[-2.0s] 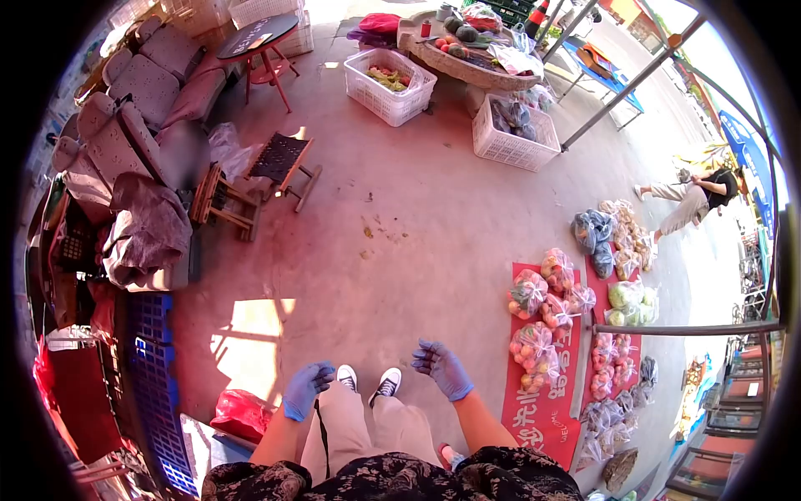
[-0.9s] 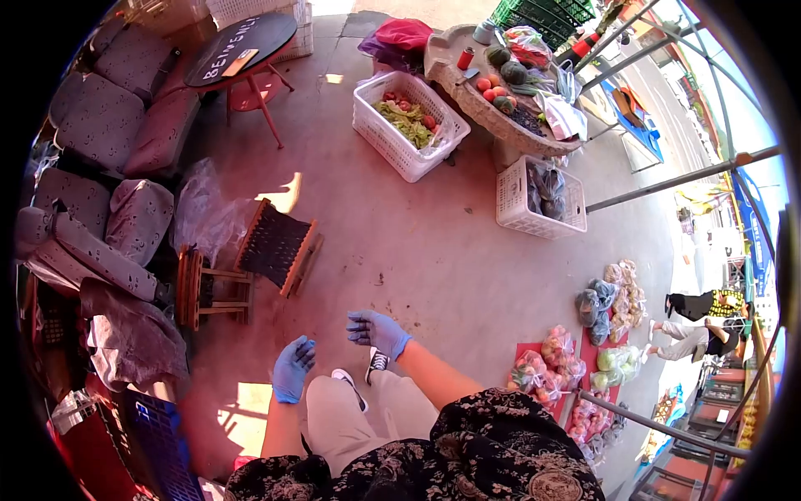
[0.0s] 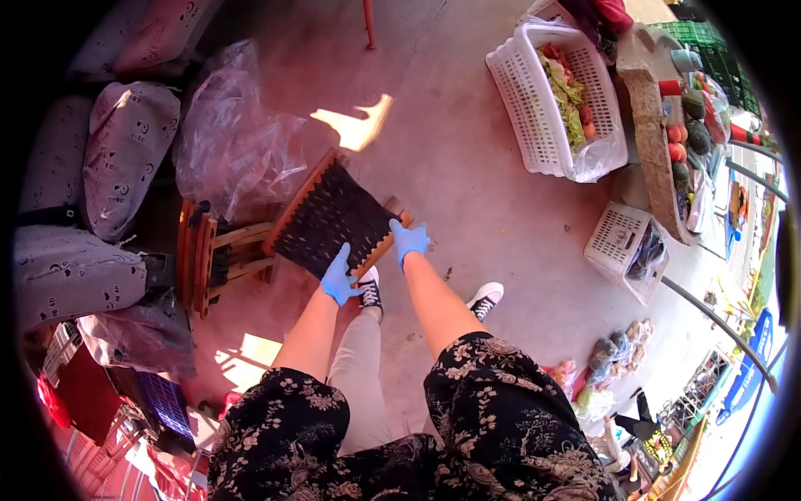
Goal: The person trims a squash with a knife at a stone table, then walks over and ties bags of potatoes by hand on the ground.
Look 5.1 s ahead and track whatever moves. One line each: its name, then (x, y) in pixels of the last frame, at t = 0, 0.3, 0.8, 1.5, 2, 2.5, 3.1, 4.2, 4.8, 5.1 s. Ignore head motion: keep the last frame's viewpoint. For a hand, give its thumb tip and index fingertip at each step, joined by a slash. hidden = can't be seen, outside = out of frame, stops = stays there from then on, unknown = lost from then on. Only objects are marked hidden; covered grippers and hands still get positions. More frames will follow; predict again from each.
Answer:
wooden folding stool with black woven seat: (333, 223) (335, 223) (487, 225) (564, 247) (564, 247) (564, 247) (564, 247) (564, 247) hidden hidden
white plastic basket of vegetable scraps: (557, 100) (557, 100) (557, 100) (557, 100) (560, 105) (531, 95) (507, 68) (515, 64) stops
left hand: (345, 243)/(347, 258) (366, 263)/(351, 252) (496, 271)/(484, 258) (601, 234)/(595, 227) (560, 122)/(541, 111) (506, 96)/(496, 93) (507, 92)/(484, 78) (684, 170)/(689, 162) (680, 165)/(689, 162) (679, 164)/(685, 162)
right hand: (402, 221)/(420, 225) (395, 217)/(393, 224) (530, 262)/(521, 263) (614, 251)/(608, 246) (597, 167)/(592, 174) (558, 162)/(558, 165) (587, 139)/(578, 146) (692, 186)/(690, 186) (696, 191)/(691, 188) (697, 209)/(696, 201)

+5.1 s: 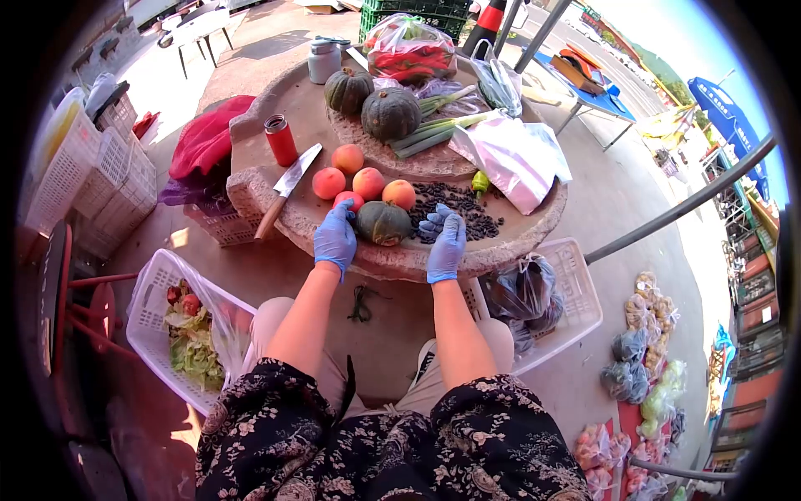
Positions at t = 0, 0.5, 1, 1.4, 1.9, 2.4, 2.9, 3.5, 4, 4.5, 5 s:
small dark green squash: (382, 223) (380, 227) (385, 205) (366, 204) (350, 211) (299, 194) (292, 195) (265, 185) (251, 183) (265, 182) (286, 175)
yellow-orange peach: (399, 194) (399, 194) (399, 194) (399, 194) (399, 194) (397, 195) (404, 194) (316, 148) (334, 158) stops
left hand: (346, 221)/(350, 203) (352, 239)/(363, 203) (363, 196)/(368, 183) (341, 185)/(364, 183) (343, 202)/(349, 191) (273, 191)/(289, 180) (268, 194)/(283, 181) (240, 191)/(252, 175) (225, 189)/(239, 172) (240, 186)/(254, 171) (261, 177)/(279, 161)
right hand: (454, 214)/(442, 207) (388, 254)/(401, 211) (404, 201)/(399, 190) (391, 190)/(385, 184) (364, 208)/(366, 195) (376, 202)/(381, 188) (386, 200)/(411, 171) (303, 157)/(317, 132) (355, 122)/(352, 124) (344, 171)/(341, 140) (363, 130)/(350, 144)

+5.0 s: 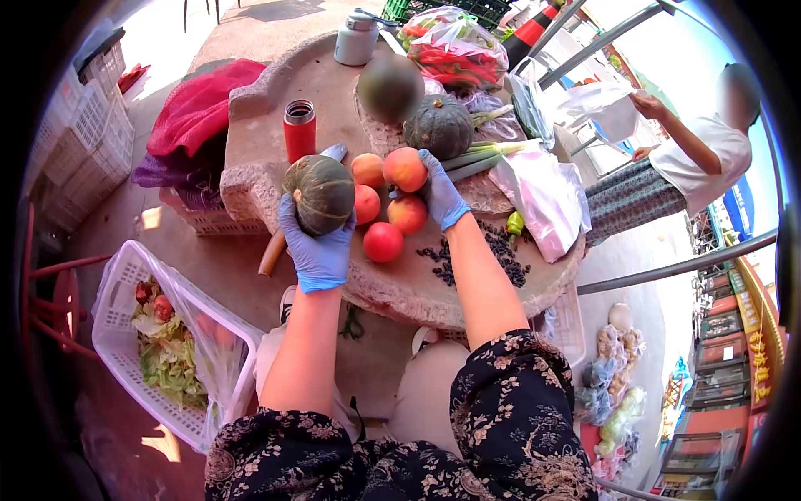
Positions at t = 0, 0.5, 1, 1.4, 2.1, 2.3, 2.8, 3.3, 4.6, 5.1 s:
small dark green squash: (319, 195) (311, 192) (312, 194) (317, 193) (341, 195) (352, 199) (355, 199) (367, 199) (323, 205) (209, 209)
large knife with wooden handle: (298, 207) (298, 207) (298, 207) (298, 207) (298, 207) (298, 207) (298, 207) (298, 207) (298, 207) (300, 189)
pile of black seeds: (496, 256) (496, 256) (496, 256) (496, 256) (501, 258) (505, 256) (511, 264) (488, 281) (514, 268) (514, 268)
left hand: (285, 196)/(312, 174) (279, 195)/(303, 177) (280, 191)/(304, 171) (284, 192)/(307, 174) (310, 193)/(329, 177) (323, 195)/(339, 181) (326, 194)/(341, 181) (338, 193)/(354, 179) (289, 213)/(313, 182) (184, 225)/(195, 196)
right hand: (425, 150)/(399, 161) (422, 153)/(404, 172) (405, 207)/(405, 203) (419, 195)/(409, 199) (425, 258)/(429, 244) (443, 263)/(450, 256) (452, 233)/(456, 225) (503, 259)/(508, 261) (367, 256)/(371, 236) (275, 242)/(327, 191)

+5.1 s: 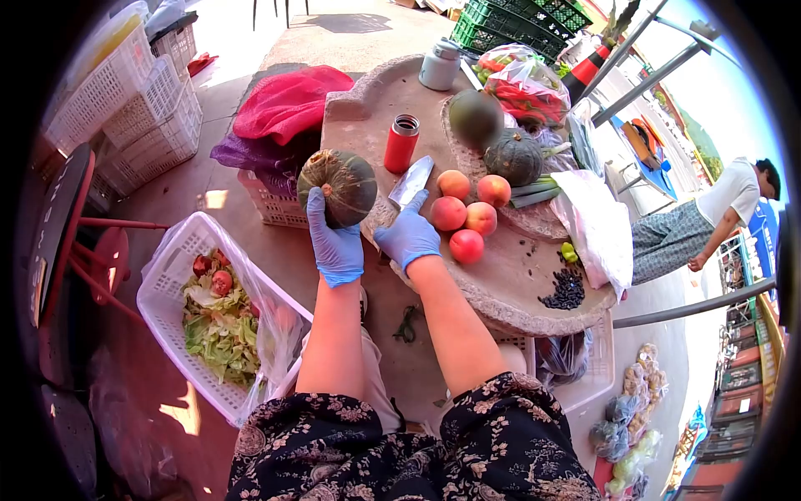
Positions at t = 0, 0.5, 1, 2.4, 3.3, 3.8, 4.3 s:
small dark green squash: (337, 188) (392, 199) (506, 260) (510, 260) (519, 275) stops
large knife with wooden handle: (407, 190) (493, 198) (510, 265) (512, 253) (510, 255) (513, 250) (525, 246)
left hand: (313, 195)/(321, 174) (373, 200)/(378, 179) (501, 263)/(497, 239) (520, 268)/(498, 234) (521, 265)/(523, 257) (516, 267)/(507, 249) (520, 267)/(512, 250)
right hand: (381, 230)/(430, 196) (474, 268)/(483, 253) (538, 290)/(551, 298) (530, 294)/(532, 302) (537, 288)/(542, 296) (535, 293)/(534, 288) (542, 295)/(544, 261)

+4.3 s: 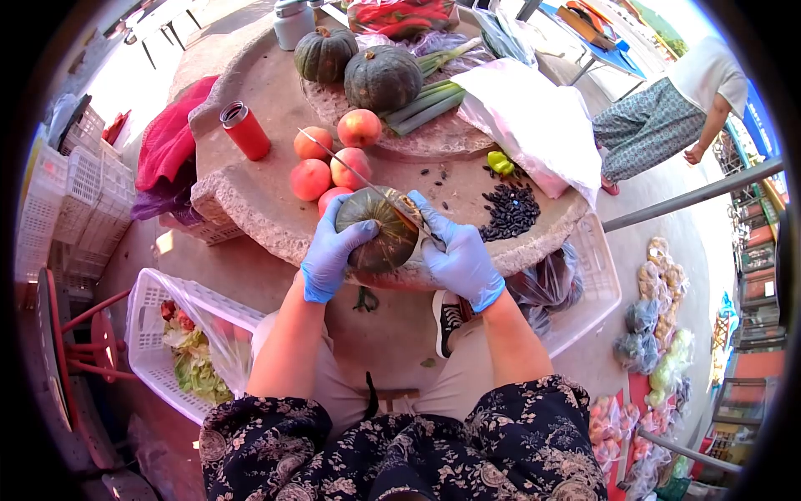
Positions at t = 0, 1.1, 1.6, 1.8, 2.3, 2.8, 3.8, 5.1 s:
small dark green squash: (377, 230) (368, 211) (369, 222) (366, 217) (328, 192) (401, 203) (413, 206) (433, 190)
large knife with wooden handle: (376, 190) (382, 176) (392, 198) (410, 158) (517, 167) (457, 177) (447, 159) (146, 392)
slice of squash rind: hidden hidden (400, 201) (409, 206) (432, 218) hidden hidden hidden
left hand: (373, 221)/(370, 199) (389, 224)/(342, 184) (369, 222)/(349, 188) (363, 220)/(351, 184) (301, 199)/(319, 171) (375, 206)/(389, 183) (379, 206)/(381, 190) (169, 421)/(158, 411)
right hand: (430, 246)/(420, 197) (414, 238)/(425, 191) (416, 232)/(405, 196) (419, 225)/(405, 203) (489, 206)/(476, 176) (433, 221)/(430, 215) (419, 214)/(484, 172) (182, 415)/(171, 376)

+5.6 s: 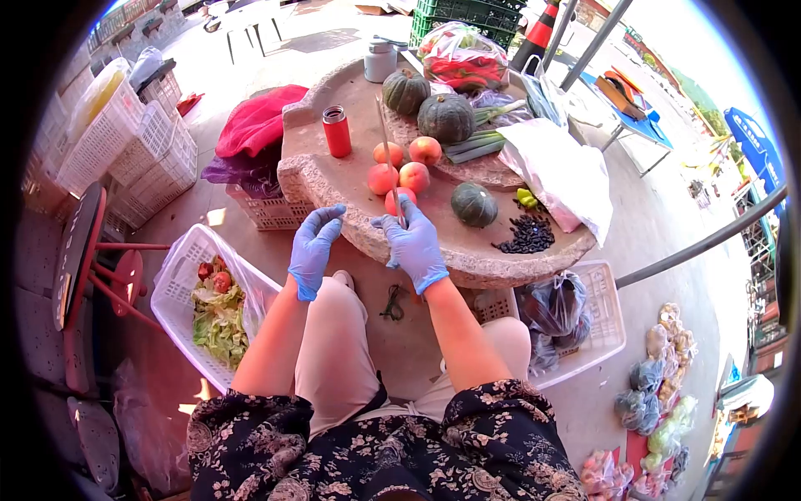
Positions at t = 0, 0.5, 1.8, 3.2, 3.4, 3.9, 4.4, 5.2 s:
large dark green squash: (446, 118) (446, 120) (495, 145) (446, 202) (446, 207) stops
large knife with wooden handle: (389, 163) (500, 150) (534, 157) (511, 184) (504, 170) (504, 173) (497, 166) (493, 157)
left hand: (334, 222)/(339, 209) (429, 106)/(424, 114) (494, 165)/(482, 117) (434, 196)/(435, 183) (431, 197)/(436, 185) (427, 212)/(414, 195) (423, 201)/(413, 193) (422, 201)/(413, 193)
right hand: (384, 219)/(399, 202) (492, 169)/(489, 175) (521, 170)/(519, 165) (503, 199)/(520, 187) (494, 198)/(511, 184) (491, 188)/(507, 179) (489, 189)/(505, 174) (487, 190)/(504, 173)

